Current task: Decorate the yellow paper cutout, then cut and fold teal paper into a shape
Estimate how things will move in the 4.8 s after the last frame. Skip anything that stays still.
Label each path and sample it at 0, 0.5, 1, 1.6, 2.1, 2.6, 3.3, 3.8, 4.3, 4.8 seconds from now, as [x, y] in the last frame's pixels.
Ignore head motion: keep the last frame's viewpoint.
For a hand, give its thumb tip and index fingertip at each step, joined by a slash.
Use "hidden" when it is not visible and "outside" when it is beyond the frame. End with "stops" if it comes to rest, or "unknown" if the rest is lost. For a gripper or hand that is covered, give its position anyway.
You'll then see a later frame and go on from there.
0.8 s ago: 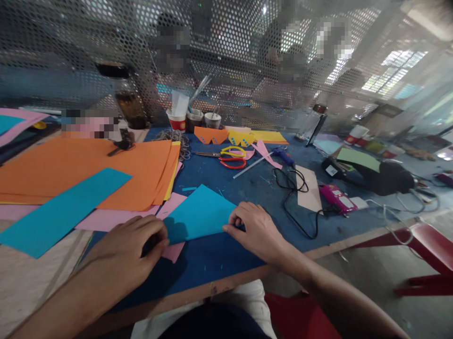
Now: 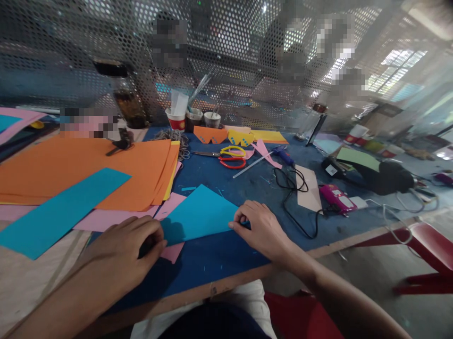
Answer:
left hand: [161, 239]/[157, 247] [162, 238]/[157, 246] [162, 236]/[157, 245] [162, 236]/[154, 245] [162, 236]/[154, 246] [162, 237]/[154, 246] [159, 238]/[151, 247] [158, 237]/[149, 246] [155, 239]/[152, 245] [157, 240]/[143, 246]
right hand: [231, 223]/[238, 224] [232, 224]/[240, 224] [240, 221]/[248, 221] [241, 220]/[250, 220] [245, 220]/[252, 221] [249, 219]/[254, 219] [255, 217]/[254, 218] stops

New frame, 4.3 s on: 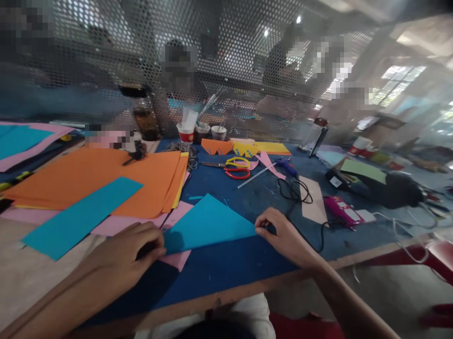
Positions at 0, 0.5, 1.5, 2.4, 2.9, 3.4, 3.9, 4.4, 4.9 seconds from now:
left hand: [162, 246]/[159, 253] [165, 248]/[151, 253] [148, 250]/[148, 251] [199, 239]/[197, 243] [199, 237]/[194, 244] [201, 238]/[197, 240] [198, 237]/[199, 228] [200, 238]/[199, 228] [202, 240]/[199, 230]
right hand: [259, 227]/[257, 229] [258, 227]/[258, 229] [262, 227]/[258, 229] [262, 227]/[257, 230] [230, 236]/[235, 232] [219, 237]/[223, 232] [209, 240]/[214, 233] [230, 234]/[231, 228] [216, 240]/[216, 231]

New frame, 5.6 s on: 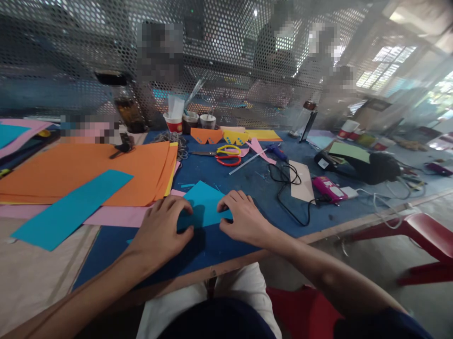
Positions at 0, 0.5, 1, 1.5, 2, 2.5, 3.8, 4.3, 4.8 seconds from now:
left hand: [189, 224]/[190, 214] [182, 226]/[187, 217] [170, 228]/[176, 219] [163, 230]/[172, 227] [145, 235]/[160, 236] [164, 231]/[173, 229] [188, 229]/[193, 232] [184, 232]/[192, 236] [185, 232]/[192, 235]
right hand: [227, 218]/[221, 213] [241, 217]/[233, 212] [248, 215]/[237, 210] [258, 212]/[241, 209] [263, 209]/[246, 206] [224, 237]/[223, 232] [214, 230]/[217, 231] stops

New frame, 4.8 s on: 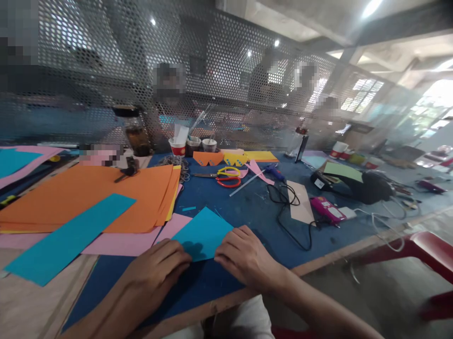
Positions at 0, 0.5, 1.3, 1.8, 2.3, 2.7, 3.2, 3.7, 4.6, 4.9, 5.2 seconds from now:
left hand: [186, 261]/[193, 264] [188, 262]/[190, 264] [187, 262]/[188, 264] [187, 261]/[187, 264] [185, 262]/[186, 265] [186, 258]/[182, 268] [183, 255]/[176, 261] [177, 257]/[166, 261] [170, 257]/[163, 262] [167, 257]/[161, 264] [164, 258]/[159, 266]
right hand: [216, 258]/[219, 258] [215, 258]/[219, 256] [216, 260]/[219, 258] [216, 258]/[219, 257] [217, 258]/[221, 256] [217, 254]/[224, 254] [224, 250]/[230, 249] [223, 249]/[232, 248] [225, 248]/[233, 247] stops

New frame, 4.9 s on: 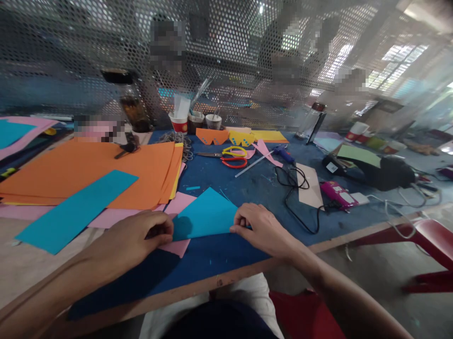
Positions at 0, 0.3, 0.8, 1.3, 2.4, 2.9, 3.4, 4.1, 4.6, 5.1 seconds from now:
left hand: [172, 234]/[167, 239] [168, 234]/[165, 241] [170, 234]/[160, 241] [171, 233]/[156, 240] [161, 232]/[157, 236] [156, 234]/[163, 232] [150, 246]/[171, 236] [186, 263]/[190, 244] [194, 266]/[201, 237] [200, 264]/[206, 240]
right hand: [231, 228]/[237, 228] [233, 227]/[238, 228] [235, 226]/[246, 228] [237, 226]/[248, 227] [254, 224]/[252, 224] [259, 224]/[250, 227] [259, 224]/[249, 227] [259, 224]/[250, 227] [259, 223]/[249, 227] [217, 257]/[208, 242]

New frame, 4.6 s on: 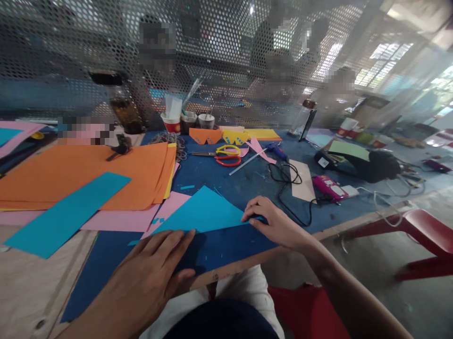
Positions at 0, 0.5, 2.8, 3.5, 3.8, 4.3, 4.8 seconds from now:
right hand: [253, 219]/[244, 223] [212, 253]/[202, 239] [240, 230]/[236, 225] [230, 227]/[231, 227] [230, 226]/[231, 227] [229, 224]/[231, 226] [228, 219]/[231, 222]

